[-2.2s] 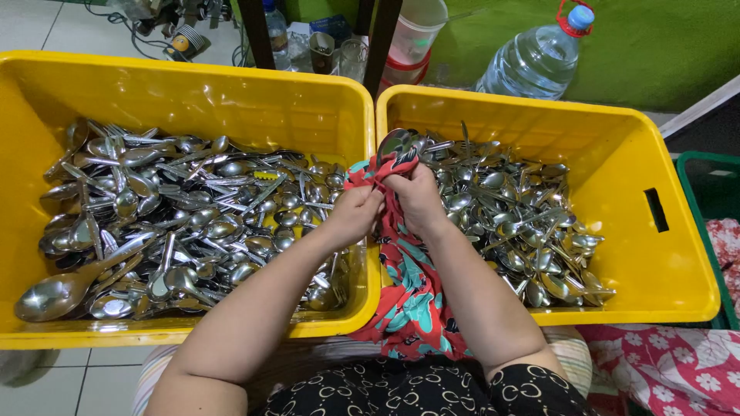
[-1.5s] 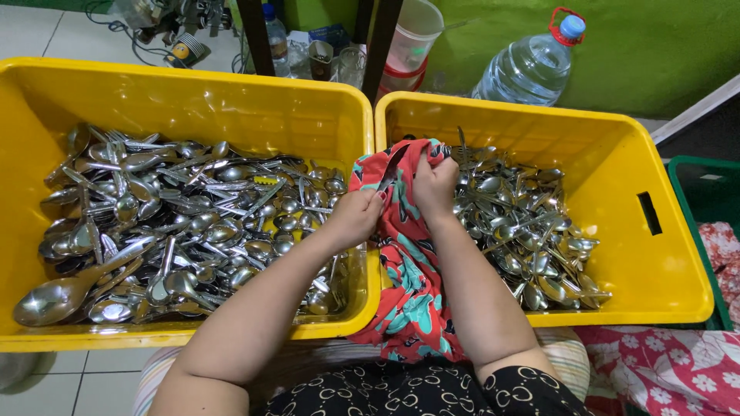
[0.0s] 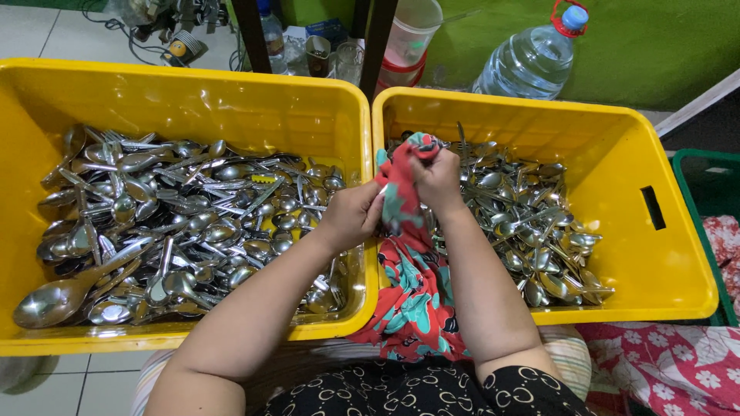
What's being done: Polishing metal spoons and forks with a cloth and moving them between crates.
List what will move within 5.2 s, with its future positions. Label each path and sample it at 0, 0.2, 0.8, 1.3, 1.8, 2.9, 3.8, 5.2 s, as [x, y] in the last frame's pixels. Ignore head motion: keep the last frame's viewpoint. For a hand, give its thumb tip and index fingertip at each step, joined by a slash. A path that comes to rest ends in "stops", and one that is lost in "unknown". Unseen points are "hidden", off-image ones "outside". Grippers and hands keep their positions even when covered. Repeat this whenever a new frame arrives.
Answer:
short metal soup spoon: hidden hidden [383, 159] [375, 182] [378, 166] [400, 148] [375, 165] [389, 196]
left hand: [382, 198]/[379, 205] [382, 192]/[382, 205] [359, 164]/[357, 197] [373, 177]/[363, 202] [370, 175]/[356, 197] [382, 187]/[379, 200] [355, 175]/[354, 157] [377, 201]/[378, 199]
right hand: [402, 157]/[409, 163] [422, 147]/[412, 149] [379, 198]/[393, 169] [388, 160]/[404, 149] [398, 164]/[399, 171] [399, 176]/[396, 169] [413, 160]/[414, 160] [401, 164]/[402, 160]

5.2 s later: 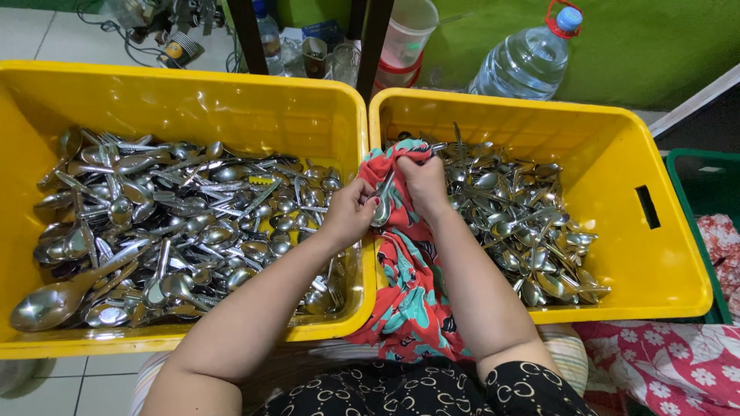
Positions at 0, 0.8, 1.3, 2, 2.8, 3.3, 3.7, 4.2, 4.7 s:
red and teal floral cloth: [407, 260] [410, 255] [413, 241] [402, 245] [401, 245] [401, 246] [401, 245] [403, 248] [387, 239]
short metal soup spoon: [385, 196] [382, 186] [443, 103] [496, 143] [568, 197] stops
long-handled metal spoon: hidden hidden hidden hidden hidden [329, 183] [291, 153] [336, 173] [335, 232]
left hand: [373, 202]/[375, 199] [360, 202]/[364, 198] [319, 152]/[330, 172] [322, 256]/[313, 247] [308, 222]/[303, 221] [331, 199]/[323, 206] [291, 145]/[290, 166] [361, 170]/[372, 180] [345, 211]/[344, 177]
right hand: [397, 164]/[398, 161] [414, 162]/[414, 149] [451, 144]/[448, 139] [407, 159]/[412, 173] [406, 155]/[412, 173] [408, 152]/[415, 174] [385, 172]/[396, 176] [393, 158]/[402, 144] [357, 176]/[361, 153]

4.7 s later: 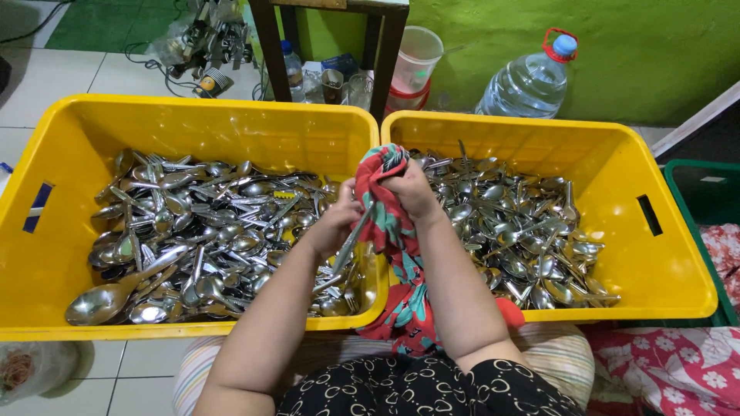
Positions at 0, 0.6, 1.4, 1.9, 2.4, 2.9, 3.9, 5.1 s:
red and teal floral cloth: [400, 243] [405, 240] [404, 255] [404, 251] [402, 253] [404, 257] stops
long-handled metal spoon: [354, 237] [367, 237] hidden hidden [364, 230] [372, 225] [372, 210] [373, 198]
left hand: [363, 219]/[362, 189] [340, 186]/[351, 193] [375, 212]/[379, 219] [365, 205]/[378, 211] [351, 190]/[355, 194] [354, 186]/[345, 186] [370, 202]/[374, 213] [369, 208]/[371, 218]
right hand: [373, 187]/[377, 166] [398, 187]/[398, 175] [391, 169]/[394, 166] [386, 186]/[385, 161] [391, 166]/[388, 168] [385, 184]/[384, 168] [381, 188]/[383, 172] [379, 175]/[389, 169]

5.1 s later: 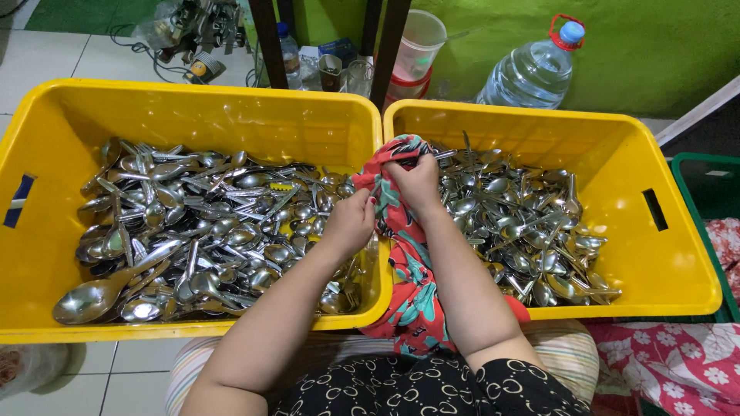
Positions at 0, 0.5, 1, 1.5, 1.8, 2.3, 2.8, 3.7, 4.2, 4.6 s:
long-handled metal spoon: [376, 191] [377, 192] [378, 186] [389, 172] [369, 171] [373, 173] [380, 198] [383, 192] [373, 186] [378, 189]
right hand: [382, 166]/[392, 160] [407, 153]/[411, 165] [385, 159]/[396, 163] [378, 172]/[377, 168] [420, 145]/[409, 142] [393, 156]/[392, 154] [411, 151]/[402, 153] [417, 145]/[415, 150] [375, 174]/[390, 159] [397, 159]/[405, 163]

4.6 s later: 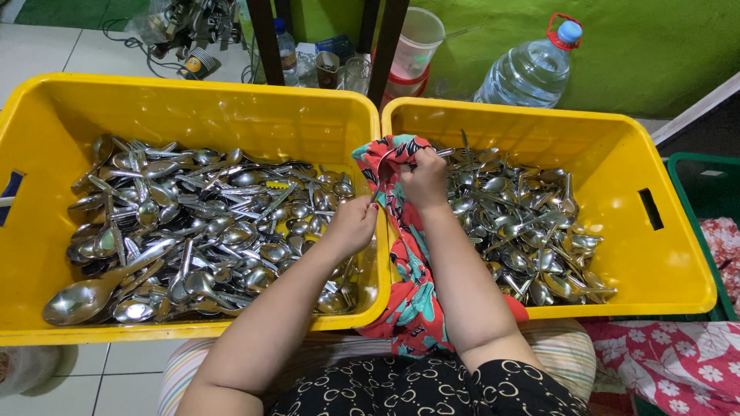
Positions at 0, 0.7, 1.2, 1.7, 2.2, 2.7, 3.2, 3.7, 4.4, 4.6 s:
right hand: [396, 158]/[403, 162] [386, 160]/[394, 161] [369, 177]/[371, 177] [376, 176]/[378, 177] [391, 162]/[392, 162] [374, 176]/[369, 174] [395, 150]/[402, 156] [371, 180]/[379, 182] [371, 180]/[370, 176] [371, 174]/[370, 171]

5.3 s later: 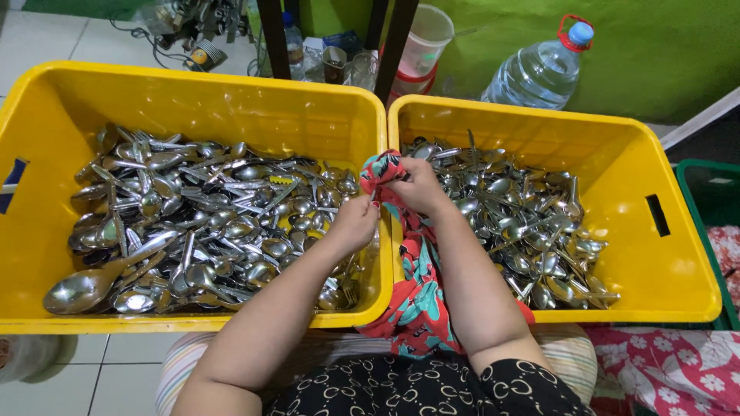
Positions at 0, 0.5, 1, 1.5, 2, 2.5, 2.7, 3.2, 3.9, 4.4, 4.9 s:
red and teal floral cloth: [416, 260] [412, 263] [413, 263] [416, 261] [413, 263] [416, 268] [417, 265] [414, 270] [420, 242] [417, 244] [414, 252]
long-handled metal spoon: [373, 194] [380, 194] [379, 195] [377, 199] [384, 196] [379, 201] [377, 204] [384, 193] [375, 167] [383, 201] [380, 199]
left hand: [375, 209]/[378, 221] [378, 211]/[383, 222] [378, 211]/[381, 223] [379, 214]/[380, 227] [382, 213]/[385, 226] [378, 214]/[383, 229] [377, 213]/[381, 228] [380, 211]/[382, 225] [371, 190]/[380, 206] [383, 202]/[387, 219] [380, 204]/[385, 219]
right hand: [379, 184]/[384, 182] [387, 168]/[394, 170] [384, 173]/[384, 175] [385, 188]/[393, 185] [394, 164]/[405, 167] [377, 179]/[386, 182] [380, 190]/[384, 191] [392, 166]/[402, 168] [438, 146]/[443, 138] [393, 175]/[404, 158] [392, 165]/[396, 151]

